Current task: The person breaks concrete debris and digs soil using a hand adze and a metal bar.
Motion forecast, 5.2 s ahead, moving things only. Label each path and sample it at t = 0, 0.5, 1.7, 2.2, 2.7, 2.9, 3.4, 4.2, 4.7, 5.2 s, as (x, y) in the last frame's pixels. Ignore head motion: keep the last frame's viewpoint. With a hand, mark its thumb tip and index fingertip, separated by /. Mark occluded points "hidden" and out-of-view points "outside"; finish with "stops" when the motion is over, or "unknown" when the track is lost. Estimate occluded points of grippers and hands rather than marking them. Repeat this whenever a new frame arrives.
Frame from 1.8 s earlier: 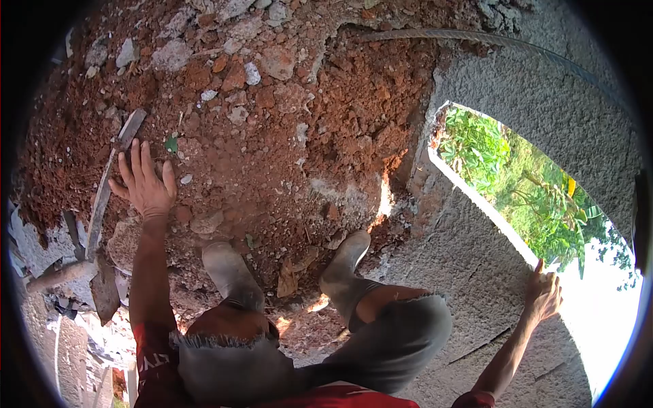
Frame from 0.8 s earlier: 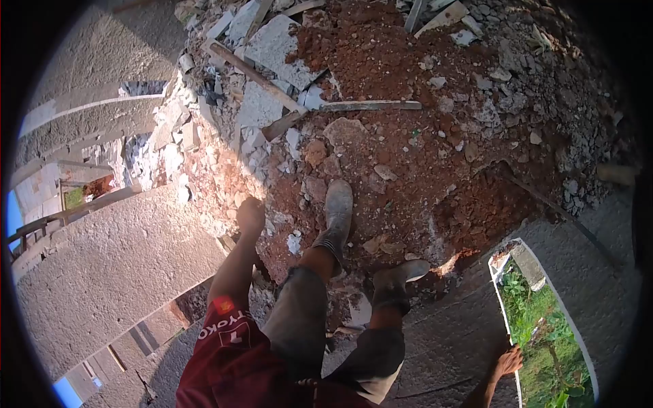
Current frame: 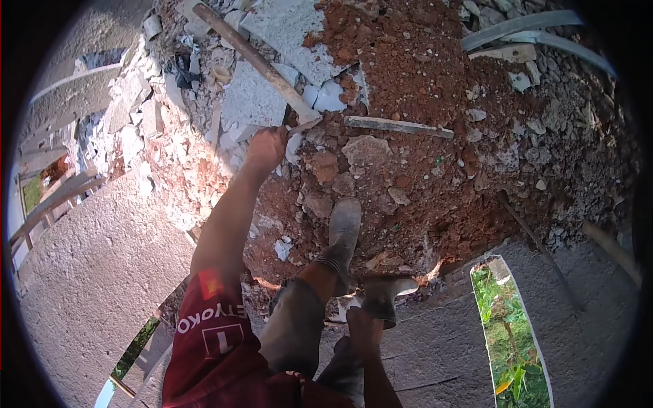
wooden-handled hoe (adze): (267, 71) (301, 161) (457, 300) (465, 267) (465, 251) (456, 257) (410, 277) (449, 283) (419, 274) (441, 272)
left hand: (285, 137)/(280, 135) (275, 272)/(264, 265) (376, 335)/(377, 318) (418, 277)/(415, 265) (426, 260)/(425, 251) (418, 283)/(416, 275) (403, 301)/(395, 291) (432, 319)/(423, 299) (367, 314)/(380, 284) (350, 274)/(351, 263)
right hand: (348, 317)/(350, 313) (378, 307)/(389, 295) (468, 314)/(469, 309) (487, 257)/(487, 261) (492, 239)/(489, 247) (474, 240)/(475, 249) (441, 249)/(437, 253) (461, 254)/(457, 255) (455, 260)/(450, 258) (464, 271)/(462, 270)

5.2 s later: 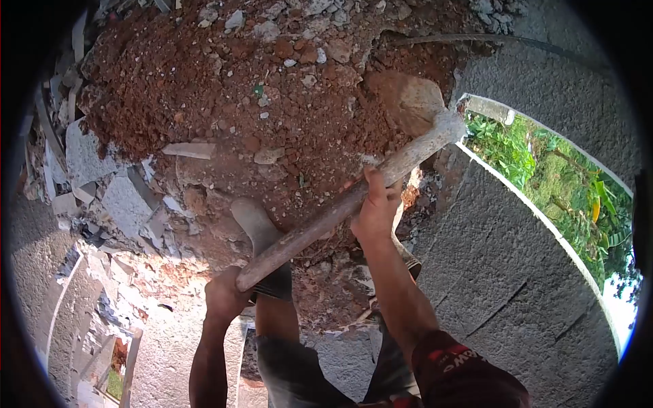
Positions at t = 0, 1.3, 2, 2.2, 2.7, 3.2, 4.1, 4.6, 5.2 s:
wooden-handled hoe (adze): (369, 188) (419, 185) (397, 167) (420, 139) (402, 149) (398, 176) (428, 146) (417, 174) (314, 217)
left hand: (253, 284)/(241, 275) (405, 265)/(384, 258) (283, 274)/(273, 266) (367, 212)/(356, 202) (399, 225)/(387, 221) (392, 270)/(365, 267) (401, 217)/(388, 204) (419, 252)/(402, 247) (243, 373)/(223, 372)
right hand: (370, 167)/(377, 166) (417, 156)/(416, 158) (388, 158)/(395, 156) (430, 108)/(437, 111) (393, 113)/(403, 112) (393, 142)/(395, 143) (436, 113)/(439, 113) (409, 146)/(419, 145) (302, 230)/(317, 210)

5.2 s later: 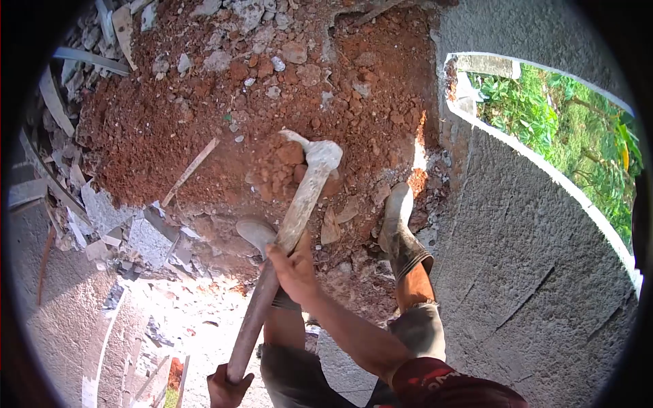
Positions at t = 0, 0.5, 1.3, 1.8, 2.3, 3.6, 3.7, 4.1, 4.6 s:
wooden-handled hoe (adze): (292, 230) (391, 124) (397, 168) (236, 259) (402, 133) (246, 220) (321, 164) (409, 123) (383, 167)
left hand: (249, 377)/(231, 377) (373, 230)/(360, 220) (419, 271)/(399, 275) (233, 399)/(216, 390) (375, 249)/(361, 237) (261, 377)/(250, 377) (294, 326)/(280, 327) (390, 194)/(378, 189) (403, 270)/(388, 277)
right hand: (269, 247)/(290, 223) (382, 94)/(388, 84) (381, 149)/(389, 142) (208, 293)/(231, 261) (395, 110)/(405, 98) (230, 275)/(257, 229) (297, 192)/(324, 160) (409, 84)/(419, 80) (362, 147)/(380, 135)

